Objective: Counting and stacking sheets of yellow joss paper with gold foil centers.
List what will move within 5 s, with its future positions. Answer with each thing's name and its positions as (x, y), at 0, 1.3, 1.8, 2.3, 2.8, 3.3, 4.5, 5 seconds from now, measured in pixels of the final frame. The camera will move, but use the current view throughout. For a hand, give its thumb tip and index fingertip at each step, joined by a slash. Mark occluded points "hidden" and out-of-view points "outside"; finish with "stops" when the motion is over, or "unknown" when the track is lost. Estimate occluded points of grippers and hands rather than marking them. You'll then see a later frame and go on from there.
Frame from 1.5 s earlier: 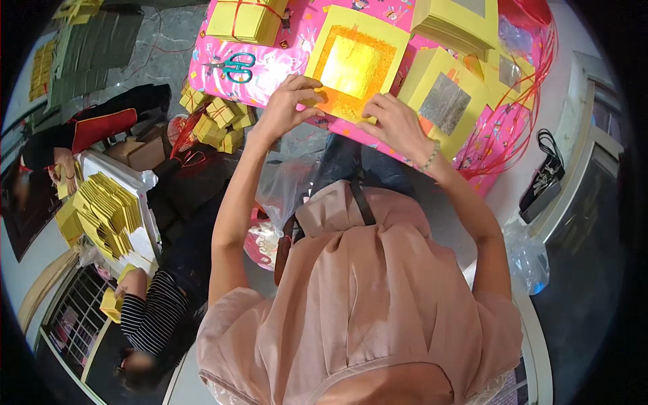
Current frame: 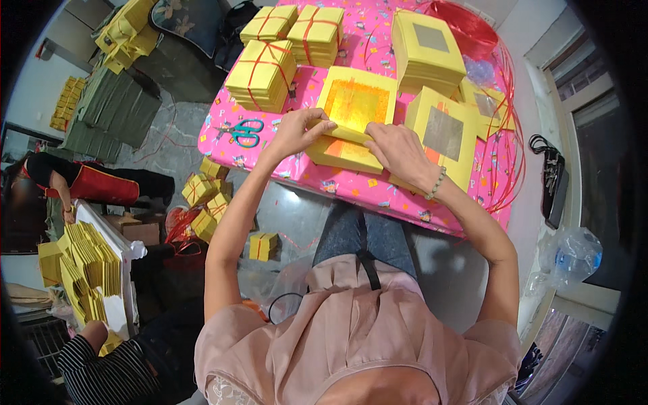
yellow joss paper sheets with gold foil: (356, 104) (362, 84) (367, 79) (373, 80) (368, 84) (365, 85) (379, 94) (377, 84)
right hand: (367, 145)/(373, 135) (370, 80)/(370, 75) (370, 82)/(371, 72) (360, 144)/(369, 106) (357, 151)/(369, 110) (355, 145)/(364, 105) (385, 128)/(389, 108) (393, 99)/(399, 103)

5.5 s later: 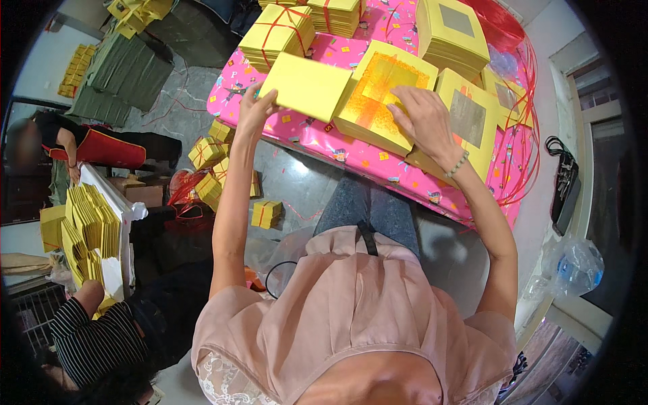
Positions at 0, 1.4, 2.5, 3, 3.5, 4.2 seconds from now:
yellow joss paper sheets with gold foil: (306, 86) (298, 99) stops
yellow joss paper sheets with gold foil: (387, 91) (387, 91) (399, 90) (406, 79) (409, 56) (404, 62)
left hand: (274, 90)/(266, 82) (259, 102)/(259, 88) (351, 121)/(359, 113) (354, 106)/(357, 99) (398, 110)/(410, 79) unknown
right hand: (393, 106)/(398, 93) (395, 146)/(402, 127) (397, 132)/(402, 131) (399, 129)/(405, 119) (423, 65)/(427, 62) (408, 63)/(410, 57)

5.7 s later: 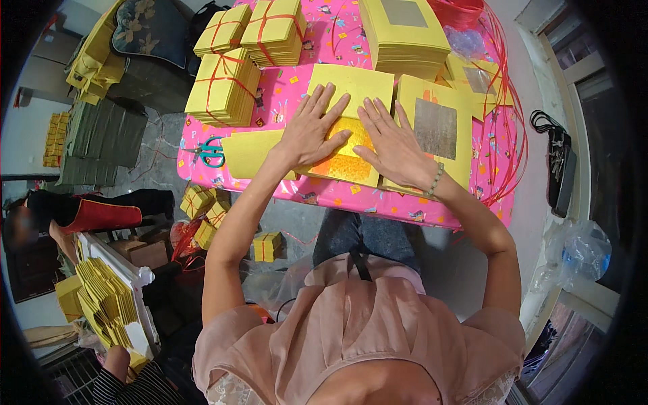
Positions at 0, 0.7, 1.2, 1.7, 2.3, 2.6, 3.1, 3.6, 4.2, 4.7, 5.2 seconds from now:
yellow joss paper sheets with gold foil: (350, 91) (352, 90) (323, 85) (237, 149) (263, 154) (263, 157) (266, 155) (253, 154) stops
yellow joss paper sheets with gold foil: hidden (329, 140) (329, 140) (329, 140) (329, 140) (329, 140) (329, 140) (329, 140) (338, 137) (342, 135) (344, 135)
left hand: (349, 134)/(347, 96) (319, 95)/(311, 77) (309, 85)/(296, 77) (225, 161)/(217, 150) (254, 160)/(245, 153) (256, 163)/(243, 157) (270, 166)/(265, 144) (281, 163)/(268, 141) (310, 170)/(310, 154) (309, 162)/(310, 153) (309, 159)/(308, 153)
right hand: (358, 149)/(363, 108) (375, 117)/(370, 103) (358, 106)/(357, 88) (265, 121)/(266, 101) (297, 135)/(295, 121) (298, 136)/(295, 127) (293, 128)/(291, 124) (350, 159)/(355, 144) (361, 174)/(366, 165) (359, 164)/(369, 161) (360, 164)/(369, 161)

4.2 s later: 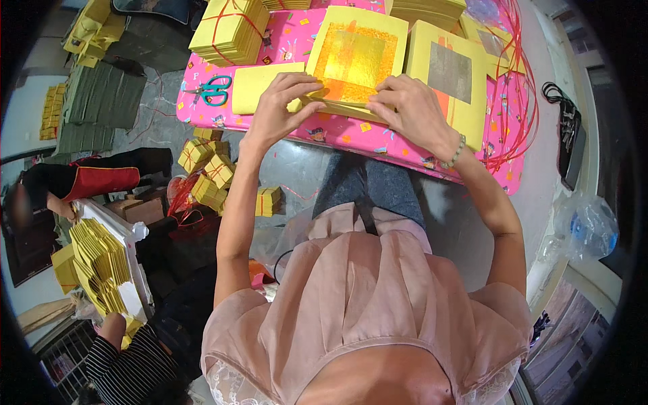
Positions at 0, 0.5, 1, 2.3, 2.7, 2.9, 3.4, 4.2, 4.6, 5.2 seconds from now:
yellow joss paper sheets with gold foil: (355, 57) (360, 57) (361, 57) (361, 50) (361, 28) (363, 20) (365, 24) stops
left hand: (320, 103)/(321, 86) (319, 95)/(321, 86) (319, 92)/(318, 87) (324, 80)/(318, 78) (325, 54)/(319, 29) (363, 67)/(364, 28) (376, 66)/(371, 30) (370, 64)/(369, 34) (370, 67)/(370, 36) (363, 73)/(364, 41)
right hand: (374, 108)/(379, 101) (372, 98)/(382, 98) (373, 98)/(382, 98) (374, 100)/(383, 92) (385, 54)/(391, 45) (389, 24)/(396, 19) (384, 21)/(389, 17) (378, 67)/(379, 41) (370, 92)/(379, 54) (369, 85)/(376, 53)

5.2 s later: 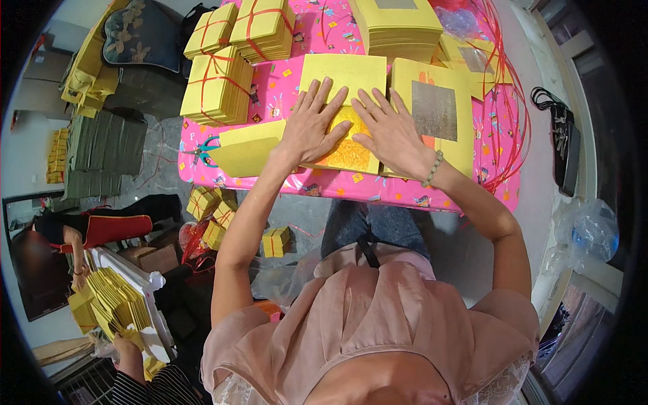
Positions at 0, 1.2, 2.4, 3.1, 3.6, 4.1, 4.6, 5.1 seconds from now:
yellow joss paper sheets with gold foil: (343, 81) (205, 111) (251, 150) (259, 151) (265, 147) (263, 151) (262, 151) (257, 150)
left hand: (348, 124)/(344, 89) (195, 131)/(195, 120) (250, 162)/(250, 156) (256, 165)/(257, 160) (265, 158)/(259, 154) (271, 158)/(254, 159) (265, 158)/(228, 151) (284, 157)/(259, 139)
right hand: (355, 136)/(357, 101) (319, 142)/(321, 107) (283, 120)/(284, 113) (285, 119)/(289, 114) (287, 114)/(291, 110) (288, 161)/(286, 135) (283, 162)/(281, 137) (332, 150)/(338, 133)

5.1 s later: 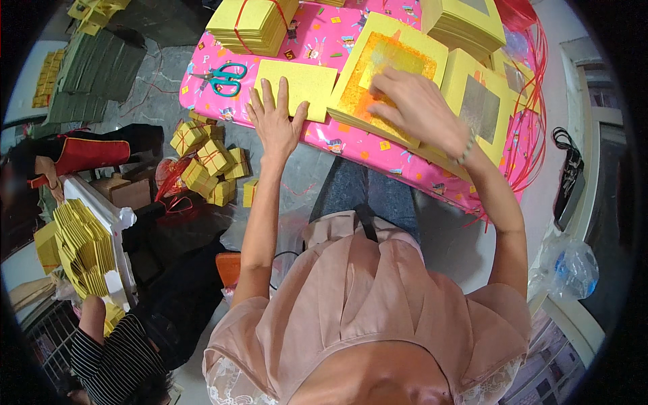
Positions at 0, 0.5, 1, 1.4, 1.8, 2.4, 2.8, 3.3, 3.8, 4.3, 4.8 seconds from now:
yellow joss paper sheets with gold foil: (390, 73) (390, 73) (391, 72) (390, 73) (393, 70) (399, 66) (400, 46) stops
left hand: (305, 104)/(283, 79) (296, 98)/(273, 74) (339, 112)/(342, 95) unknown
right hand: (374, 109)/(384, 94) (389, 134)/(395, 123) (390, 121)/(396, 120) (391, 118)/(396, 118) (392, 121)/(398, 119) (400, 117)/(402, 112) (424, 38)/(427, 41) (411, 33)/(411, 32) (406, 35)/(405, 30) (414, 65)/(420, 62) (405, 75)/(410, 66)

